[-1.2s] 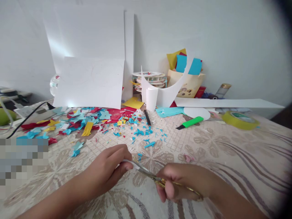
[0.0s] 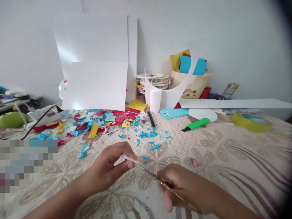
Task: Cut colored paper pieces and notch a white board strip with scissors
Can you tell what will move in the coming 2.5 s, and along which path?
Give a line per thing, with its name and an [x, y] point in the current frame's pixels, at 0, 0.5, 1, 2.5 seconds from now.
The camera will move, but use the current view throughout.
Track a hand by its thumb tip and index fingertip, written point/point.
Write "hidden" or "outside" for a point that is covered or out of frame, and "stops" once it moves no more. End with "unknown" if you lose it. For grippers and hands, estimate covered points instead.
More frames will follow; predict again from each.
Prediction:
gold-handled scissors: [162, 183] [162, 184] [161, 187] [157, 190]
small white strip: [130, 159] [130, 162] [130, 163] [132, 171]
left hand: [133, 162]/[136, 163] [134, 168]/[138, 168] [137, 168]/[138, 169] [137, 178]/[141, 178]
right hand: [158, 200]/[170, 208] [156, 205]/[169, 203] [153, 207]/[166, 211] [149, 214]/[169, 211]

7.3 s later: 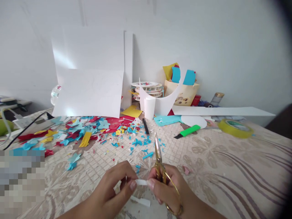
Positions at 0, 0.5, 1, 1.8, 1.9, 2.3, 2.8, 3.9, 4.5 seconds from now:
gold-handled scissors: [161, 169] [155, 172] [154, 171] [156, 168] [157, 169] [153, 178] [152, 182] [152, 174] [151, 175]
small white strip: [141, 182] [136, 184] [135, 181] [139, 181] [139, 180] [138, 185] [141, 184] [142, 180] [142, 178]
left hand: [135, 181]/[135, 189] [138, 189]/[143, 188] [135, 185]/[137, 176] [134, 183]/[134, 173] [135, 183]/[134, 182] [138, 183]/[132, 192] [141, 185]/[138, 194] [140, 187]/[138, 198] [139, 182]/[136, 195]
right hand: [147, 182]/[151, 187] [142, 192]/[145, 189] [143, 189]/[146, 188] [143, 189]/[148, 188] [144, 188]/[148, 187] [139, 195]/[145, 192] [145, 194]/[149, 197] [143, 189]/[146, 188] [140, 192]/[143, 192]

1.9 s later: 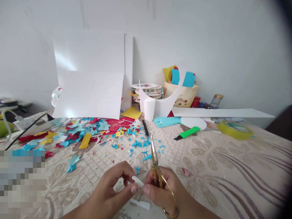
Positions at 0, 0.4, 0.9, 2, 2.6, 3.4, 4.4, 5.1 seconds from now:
gold-handled scissors: [156, 170] [153, 179] [151, 184] [152, 175] [150, 177] [150, 178] stops
small white strip: [138, 182] [137, 186] [140, 186] [142, 182] [141, 180] [144, 185] stops
left hand: [135, 185]/[134, 184] [138, 185]/[132, 194] [140, 187]/[138, 196] [140, 189]/[138, 201] [138, 184]/[136, 197] [144, 188]/[140, 201] [140, 186]/[137, 199] [138, 185]/[135, 197]
right hand: [143, 190]/[148, 189] [139, 197]/[144, 194] [145, 196]/[148, 200] [143, 191]/[145, 190] [140, 195]/[143, 194] [139, 199]/[144, 202] [143, 205]/[144, 200] [141, 203]/[144, 199]

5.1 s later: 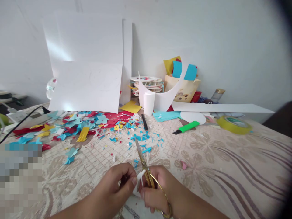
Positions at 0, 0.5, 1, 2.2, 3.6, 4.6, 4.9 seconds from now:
gold-handled scissors: [147, 172] [153, 162] [150, 164] [151, 169] [147, 174] [162, 150] [151, 161]
small white strip: [141, 176] [140, 185] hidden [143, 182] [139, 183] [137, 173] [137, 170]
left hand: [136, 177]/[133, 189] [135, 182]/[130, 192] [136, 183]/[134, 192] [141, 182]/[139, 193] [135, 183]/[138, 194] [133, 167]/[134, 172] [135, 170]/[136, 173]
right hand: [139, 194]/[141, 190] [140, 179]/[144, 176] [140, 179]/[143, 184] [141, 189]/[145, 188] [140, 187]/[144, 190] [148, 155]/[154, 161] [140, 173]/[143, 172]

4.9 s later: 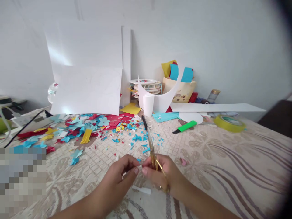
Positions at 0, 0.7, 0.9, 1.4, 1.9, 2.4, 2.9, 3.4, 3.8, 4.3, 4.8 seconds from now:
gold-handled scissors: [153, 158] [151, 165] [152, 163] [149, 164] [149, 161] [149, 161] [149, 161] [150, 161] [152, 162] [150, 166] [155, 170]
small white strip: [140, 167] [140, 176] [132, 172] [132, 159] [130, 156] [130, 155] [130, 157] [128, 155] [129, 156] [123, 160] [125, 152]
left hand: [139, 167]/[139, 170] [140, 175]/[145, 180] [139, 171]/[141, 175] [134, 162]/[134, 158] [129, 155]/[130, 156] [129, 156]/[130, 157] [132, 157]/[131, 160] [132, 157]/[130, 162] [130, 156]/[130, 156] [125, 152]/[127, 154] [122, 153]/[123, 152]
right hand: [144, 170]/[146, 169] [144, 179]/[148, 179] [144, 174]/[149, 177] [145, 179]/[150, 164] [148, 171]/[153, 163] [145, 171]/[154, 165] [146, 170]/[156, 163] [149, 169]/[158, 165] [148, 169]/[156, 170] [150, 176]/[155, 170] [147, 184]/[158, 183]

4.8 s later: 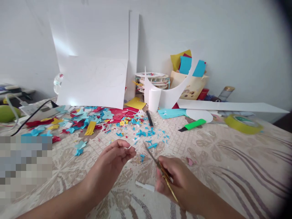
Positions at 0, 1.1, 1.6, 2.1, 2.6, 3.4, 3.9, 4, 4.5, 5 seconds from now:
gold-handled scissors: [161, 168] [154, 173] [154, 171] [155, 169] [154, 169] [154, 169] [155, 168] [156, 167] [156, 166] [156, 169]
small white strip: [129, 147] [132, 149] [127, 147] [129, 146] [133, 147] [134, 151] [133, 146] [131, 147] stops
left hand: [127, 148]/[127, 147] [136, 153]/[132, 150] [126, 146]/[128, 147] [127, 144]/[130, 143] [131, 151]/[134, 143] [133, 152]/[133, 143] [131, 152]/[134, 142] [130, 149]/[134, 142] [129, 147]/[128, 145] [134, 153]/[130, 148]
right hand: [152, 182]/[164, 182] [150, 189]/[161, 190] [151, 188]/[160, 189] [149, 185]/[163, 186] [150, 183]/[158, 187] [150, 182]/[154, 189] [151, 178]/[156, 186] [151, 176]/[155, 184] [150, 179]/[158, 183] [150, 182]/[159, 185]

